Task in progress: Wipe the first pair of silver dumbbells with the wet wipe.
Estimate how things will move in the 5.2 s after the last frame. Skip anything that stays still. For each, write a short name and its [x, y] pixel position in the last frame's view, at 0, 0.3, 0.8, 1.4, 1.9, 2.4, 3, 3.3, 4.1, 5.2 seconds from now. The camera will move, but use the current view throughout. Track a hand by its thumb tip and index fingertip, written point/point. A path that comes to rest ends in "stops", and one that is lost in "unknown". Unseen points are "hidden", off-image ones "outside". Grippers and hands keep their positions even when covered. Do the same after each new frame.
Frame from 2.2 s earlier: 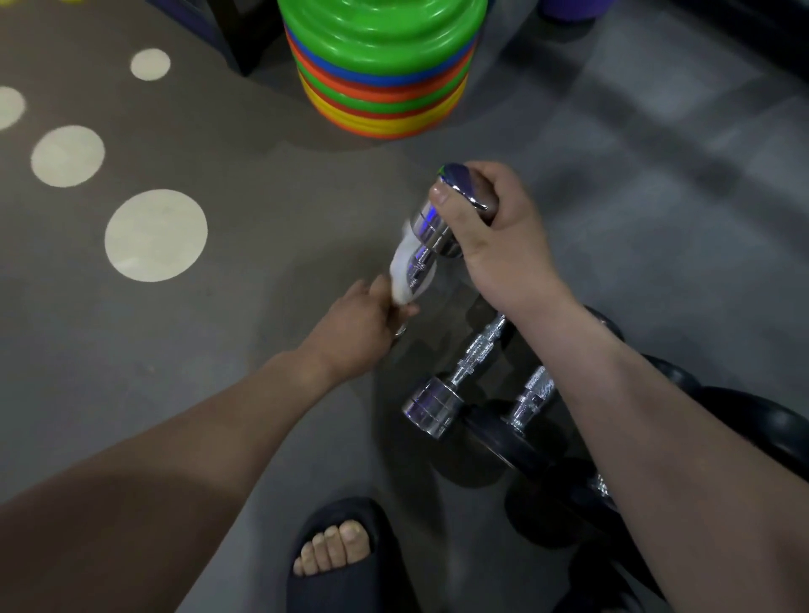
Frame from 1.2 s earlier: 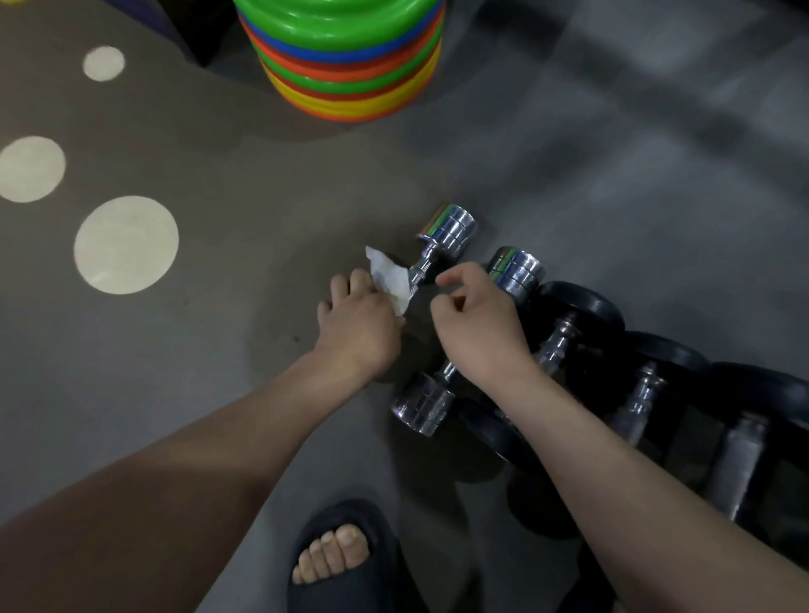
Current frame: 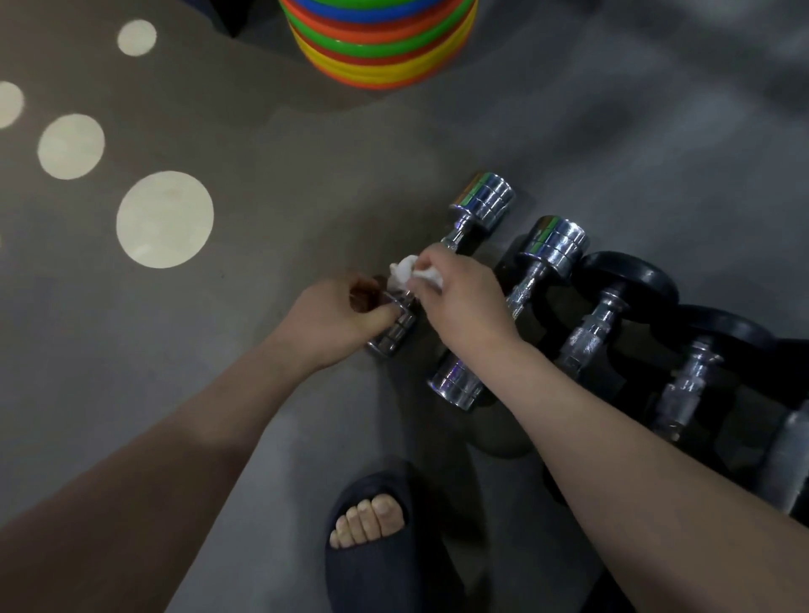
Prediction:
silver dumbbell: [439, 254] [433, 256] [417, 244] [420, 249] [403, 240] [402, 239] [440, 271] [439, 273] [401, 244] [401, 242]
white wet wipe: [412, 273] [394, 285] [395, 247] [428, 266] [392, 255] [396, 262] [456, 243] [449, 264] [418, 226] [526, 301]
left hand: [396, 308]/[384, 296] [403, 335]/[369, 297] [400, 333]/[359, 293] [398, 331]/[364, 301] [378, 330]/[347, 284] [378, 327]/[348, 284] [423, 345]/[385, 302] [417, 350]/[389, 309] [384, 319]/[353, 291] [499, 395]/[466, 362]
right hand: [412, 280]/[418, 272] [412, 298]/[405, 296] [409, 251]/[420, 232] [429, 264]/[436, 250] [383, 284]/[376, 276] [409, 263]/[412, 267] [463, 236]/[465, 229] [460, 256]/[460, 256] [435, 223]/[424, 226] [547, 289]/[533, 285]

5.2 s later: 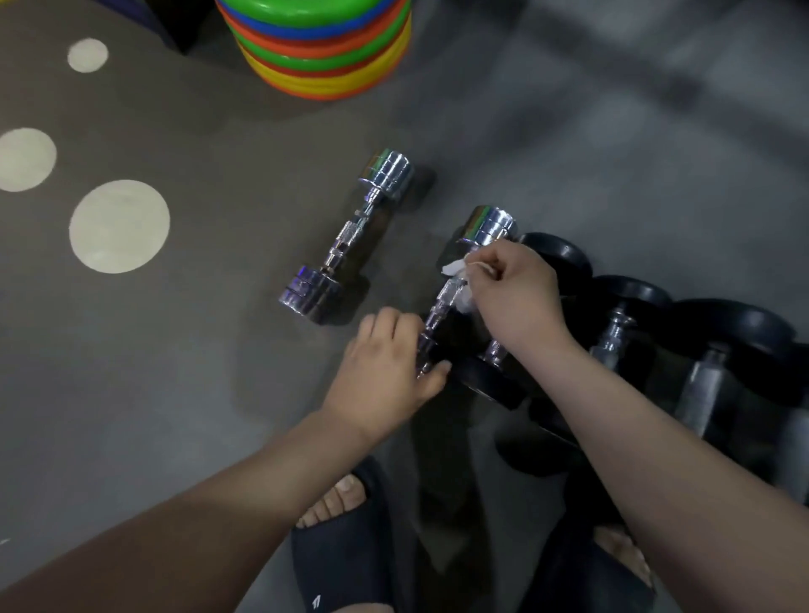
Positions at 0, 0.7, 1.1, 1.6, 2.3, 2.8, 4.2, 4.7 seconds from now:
silver dumbbell: [450, 294] [434, 276] [424, 272] [409, 271] stops
white wet wipe: [461, 278] [460, 287] [452, 256] [436, 237] [413, 255] [384, 289] [404, 263] [379, 296]
left hand: [442, 363]/[413, 337] [399, 352]/[365, 314] [396, 331]/[358, 304] [391, 327]/[357, 319] [384, 327]/[351, 313] [380, 330]/[349, 316] [381, 320]/[346, 318] [381, 338]/[350, 319]
right hand: [479, 265]/[467, 263] [462, 286]/[456, 275] [462, 250]/[461, 231] [446, 228]/[432, 213] [427, 249]/[418, 250] [395, 303]/[389, 297] [412, 271]/[415, 272] [396, 310]/[386, 307]

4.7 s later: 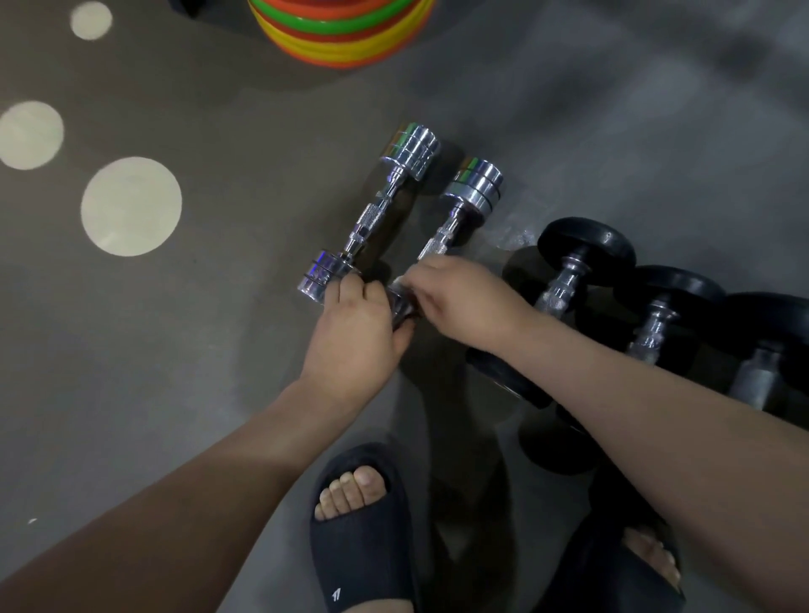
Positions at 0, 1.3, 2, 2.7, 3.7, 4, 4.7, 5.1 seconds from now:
white wet wipe: [402, 284] [462, 242] [433, 244] [425, 237] [444, 238] [445, 225] [411, 275] [397, 274]
left hand: [404, 328]/[371, 308] [412, 327]/[397, 306] [399, 310]/[368, 302] [408, 336]/[373, 300] [410, 325]/[379, 302] [408, 324]/[375, 295] [392, 321]/[384, 291] [395, 323]/[372, 291]
right hand: [420, 299]/[409, 296] [476, 239]/[467, 234] [443, 246]/[441, 243] [429, 234]/[422, 232] [457, 234]/[452, 223] [459, 215]/[458, 230] [428, 282]/[410, 270] [414, 294]/[390, 283]

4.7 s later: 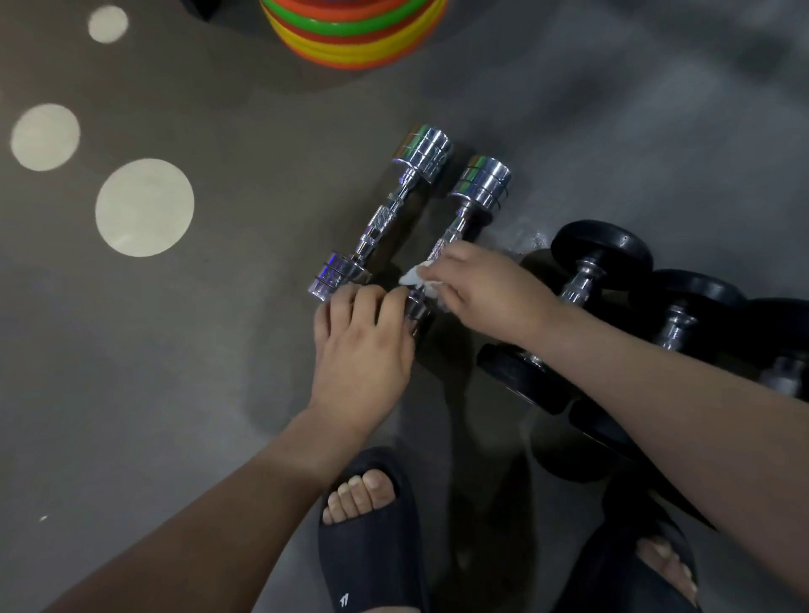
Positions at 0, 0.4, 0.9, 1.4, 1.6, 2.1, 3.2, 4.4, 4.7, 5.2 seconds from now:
silver dumbbell: [441, 254] [435, 249] [434, 250] [432, 249] [435, 247] [429, 247] [430, 247] [427, 249] [435, 250] [464, 272]
white wet wipe: [422, 278] [408, 277] [442, 223] [456, 272] [481, 256] [447, 223] [442, 219] [442, 236] [426, 276] [452, 291]
left hand: [403, 324]/[395, 294] [405, 326]/[383, 294] [401, 319]/[378, 288] [406, 321]/[381, 299] [410, 319]/[382, 300] [400, 313]/[373, 291] [396, 314]/[370, 289] [399, 315]/[371, 288] [409, 329]/[384, 297] [436, 363]/[424, 315]
right hand: [440, 285]/[421, 273] [425, 297]/[401, 286] [454, 233]/[434, 221] [473, 266]/[452, 268] [461, 263]/[469, 258] [472, 225]/[462, 222] [450, 224]/[443, 225] [458, 238]/[450, 234] [447, 284]/[430, 280] [472, 298]/[460, 285]

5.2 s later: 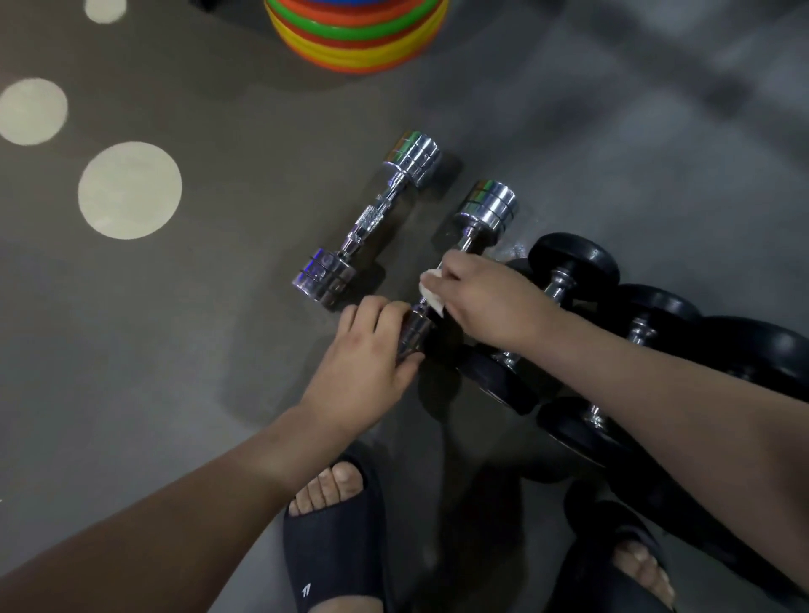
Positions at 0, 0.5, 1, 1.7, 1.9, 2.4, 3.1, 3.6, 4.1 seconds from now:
silver dumbbell: [445, 274] [441, 271] [433, 261] [426, 256] [426, 257] [449, 260] stops
white wet wipe: [432, 292] [453, 258] [446, 251] [422, 266] [429, 258] [448, 269] [423, 272] [435, 257] [433, 262]
left hand: [413, 359]/[404, 313] [409, 353]/[404, 309] [384, 334]/[385, 298] [372, 339]/[372, 295] [375, 338]/[376, 296] [425, 268]/[413, 246] [406, 249]/[421, 248] [429, 283]/[453, 273] [432, 264]/[437, 264]
right hand: [451, 299]/[440, 286] [470, 257]/[457, 257] [454, 227]/[464, 237] [422, 263]/[413, 261] [432, 250]/[423, 248] [455, 269]/[456, 261] [443, 276]/[460, 265] [461, 289]/[445, 264] [463, 265]/[451, 270]

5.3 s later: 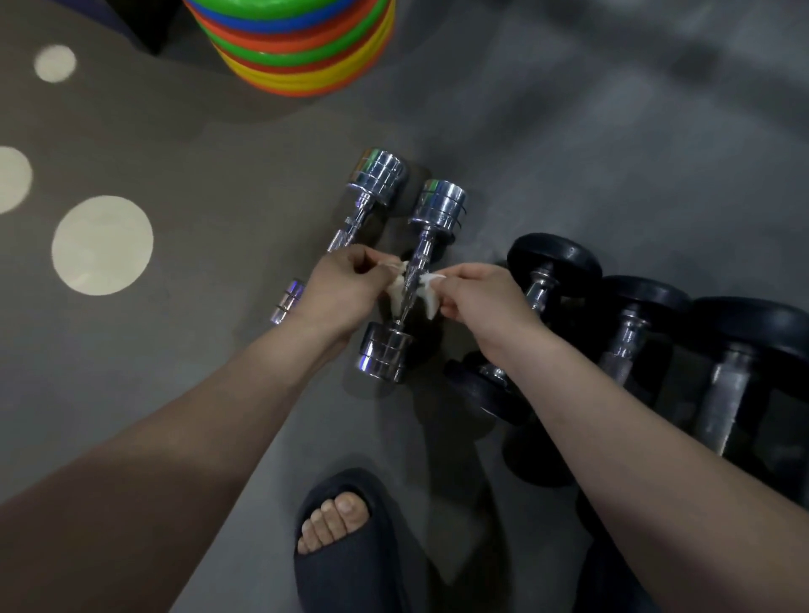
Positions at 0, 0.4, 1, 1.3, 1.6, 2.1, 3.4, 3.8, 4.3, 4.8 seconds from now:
white wet wipe: [415, 289] [420, 276] [426, 272] [419, 280] [425, 253] [421, 272] [416, 260] [417, 273] [415, 298] [403, 316]
left hand: [393, 270]/[398, 270] [409, 264]/[421, 278] [417, 267]/[417, 270] [398, 279]/[415, 276] [420, 244]/[415, 243] [409, 267]/[411, 267] [399, 263]/[402, 261] [402, 273]/[407, 268] [393, 302]/[397, 300] [389, 315]/[390, 321]
right hand: [437, 283]/[428, 282] [426, 271]/[428, 271] [434, 267]/[432, 263] [424, 273]/[428, 271] [438, 253]/[435, 250] [432, 265]/[434, 262] [425, 262]/[425, 253] [430, 261]/[419, 252] [418, 271]/[418, 275] [416, 319]/[408, 317]

